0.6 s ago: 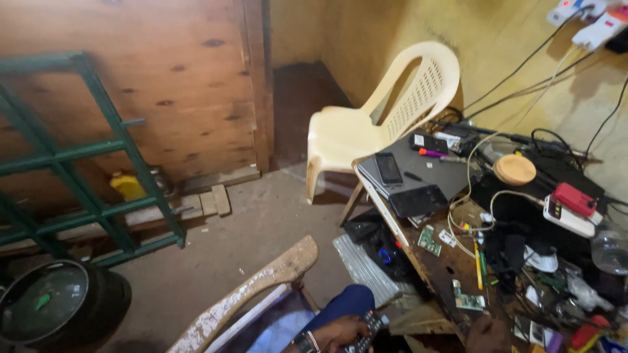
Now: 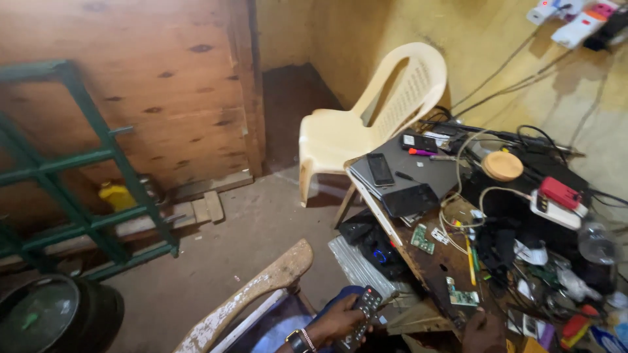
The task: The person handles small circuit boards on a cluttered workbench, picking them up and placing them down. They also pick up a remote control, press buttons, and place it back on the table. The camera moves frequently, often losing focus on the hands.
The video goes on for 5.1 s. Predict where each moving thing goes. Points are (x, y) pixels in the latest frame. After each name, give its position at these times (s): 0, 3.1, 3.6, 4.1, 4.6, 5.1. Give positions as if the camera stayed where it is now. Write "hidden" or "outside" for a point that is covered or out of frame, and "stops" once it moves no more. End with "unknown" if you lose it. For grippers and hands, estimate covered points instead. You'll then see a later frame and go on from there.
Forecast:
black remote control: (359, 319) (411, 162) stops
thin metal tweezers: (483, 298) hidden hidden (490, 325) (516, 322) (497, 310)

